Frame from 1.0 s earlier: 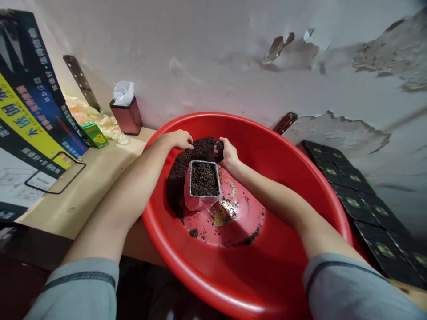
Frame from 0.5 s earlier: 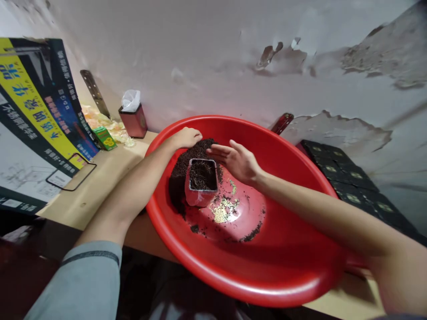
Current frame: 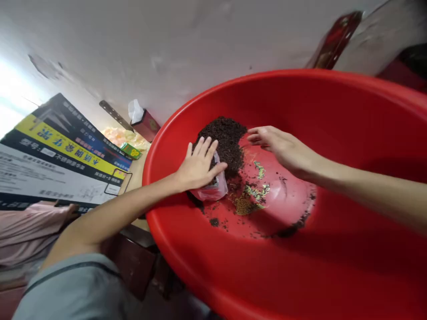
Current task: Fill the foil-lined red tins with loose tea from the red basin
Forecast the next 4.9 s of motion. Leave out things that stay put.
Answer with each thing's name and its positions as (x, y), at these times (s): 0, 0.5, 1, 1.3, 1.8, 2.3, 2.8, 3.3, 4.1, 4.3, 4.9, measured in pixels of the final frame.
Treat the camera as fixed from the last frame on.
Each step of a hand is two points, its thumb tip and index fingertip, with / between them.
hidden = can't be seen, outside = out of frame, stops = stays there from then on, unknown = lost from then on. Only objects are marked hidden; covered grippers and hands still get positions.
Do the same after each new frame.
left hand: (227, 163)/(218, 141) (228, 158)/(217, 140) (226, 158)/(212, 139) (229, 164)/(215, 143) (229, 160)/(217, 139) (193, 108)/(202, 105) (197, 116)/(194, 112) (197, 118)/(193, 115) (196, 123)/(189, 119) (196, 124)/(189, 120) (198, 126)/(192, 121)
right hand: (259, 126)/(246, 134) (236, 177)/(235, 176) (237, 191)/(236, 183) (243, 184)/(241, 178) (244, 170)/(241, 165) (240, 181)/(241, 166) (231, 186)/(239, 154) (242, 158)/(234, 156) (203, 161)/(193, 163) (198, 155)/(191, 159) (231, 155)/(226, 142)

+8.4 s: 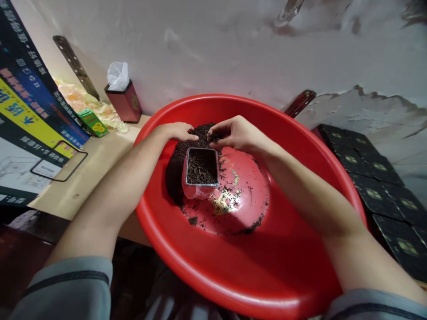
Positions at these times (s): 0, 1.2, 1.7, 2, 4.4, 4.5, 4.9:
left hand: (198, 139)/(194, 135) (224, 145)/(214, 132) (227, 165)/(218, 139) (220, 168)/(203, 132) unknown
right hand: (209, 147)/(206, 140) (234, 154)/(222, 154) (234, 165)/(228, 164) (245, 162)/(235, 165) (321, 112)/(302, 115) (297, 124)/(286, 124) (257, 163)/(253, 158)

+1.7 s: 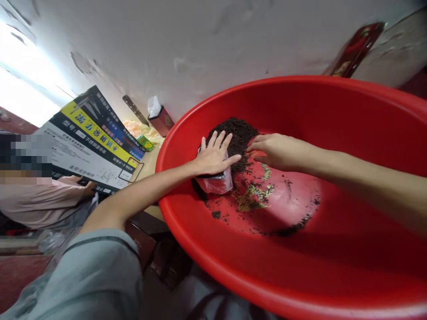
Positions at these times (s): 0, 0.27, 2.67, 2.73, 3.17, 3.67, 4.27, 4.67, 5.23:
left hand: (240, 158)/(231, 134) (232, 162)/(212, 131) unknown
right hand: (251, 157)/(245, 157) (263, 152)/(255, 157) (296, 79)/(295, 85) (294, 97)/(293, 98) (281, 151)/(277, 146) (286, 148)/(280, 142) (253, 144)/(256, 131) (231, 180)/(234, 192) (237, 202)/(234, 203)

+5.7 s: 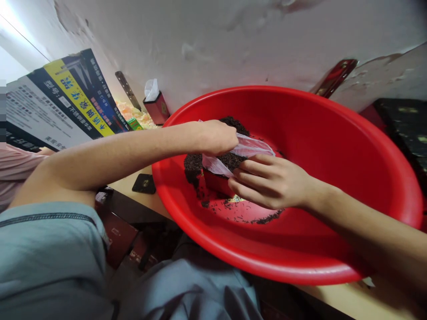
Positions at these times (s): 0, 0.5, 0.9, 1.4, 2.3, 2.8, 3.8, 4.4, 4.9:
red tea tin with plastic liner: (218, 176) (218, 176) (218, 176) (224, 178) (225, 178) (225, 167) (227, 171) stops
left hand: (218, 150)/(226, 153) (229, 150)/(231, 156) (199, 129)/(202, 109) (227, 157)/(229, 159) (215, 161)/(228, 156) (217, 168)/(223, 144) (223, 167)/(235, 163) (228, 169)/(230, 164) (227, 170)/(227, 170)
right hand: (237, 183)/(232, 186) (237, 181)/(233, 182) (286, 150)/(287, 106) (213, 178)/(212, 158) (217, 152)/(223, 150) (225, 145)/(233, 146) (245, 161)/(239, 170) (250, 169)/(239, 175) (240, 163)/(238, 162)

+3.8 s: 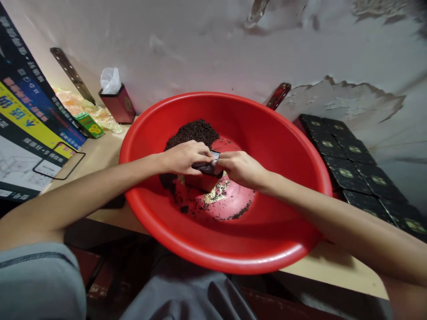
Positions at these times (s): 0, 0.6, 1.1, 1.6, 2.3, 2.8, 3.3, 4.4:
red tea tin with plastic liner: (206, 175) (204, 176) (204, 174) (204, 177) (201, 174) (202, 174) (205, 170) (214, 171)
black tin lid: (115, 202) (115, 202) (115, 202) (115, 202) (115, 202) (107, 182) (97, 159) (222, 160)
left hand: (202, 171)/(213, 166) (206, 173)/(207, 167) (205, 174)/(205, 174) (203, 170)/(202, 170) (101, 201)/(114, 173) unknown
right hand: (222, 165)/(217, 173) (226, 172)/(217, 178) (218, 167)/(216, 165) (216, 157)/(212, 156) (220, 177)/(221, 183) (218, 175)/(221, 181) (213, 167)/(213, 171) (218, 163)/(216, 149)

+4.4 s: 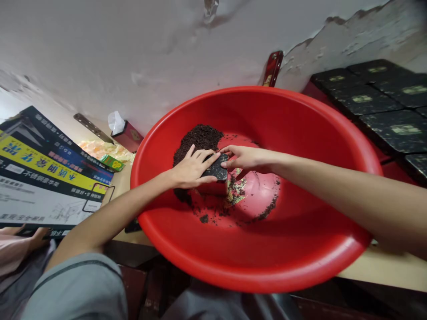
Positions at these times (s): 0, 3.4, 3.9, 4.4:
left hand: (218, 180)/(220, 155) (130, 139)/(120, 133) unknown

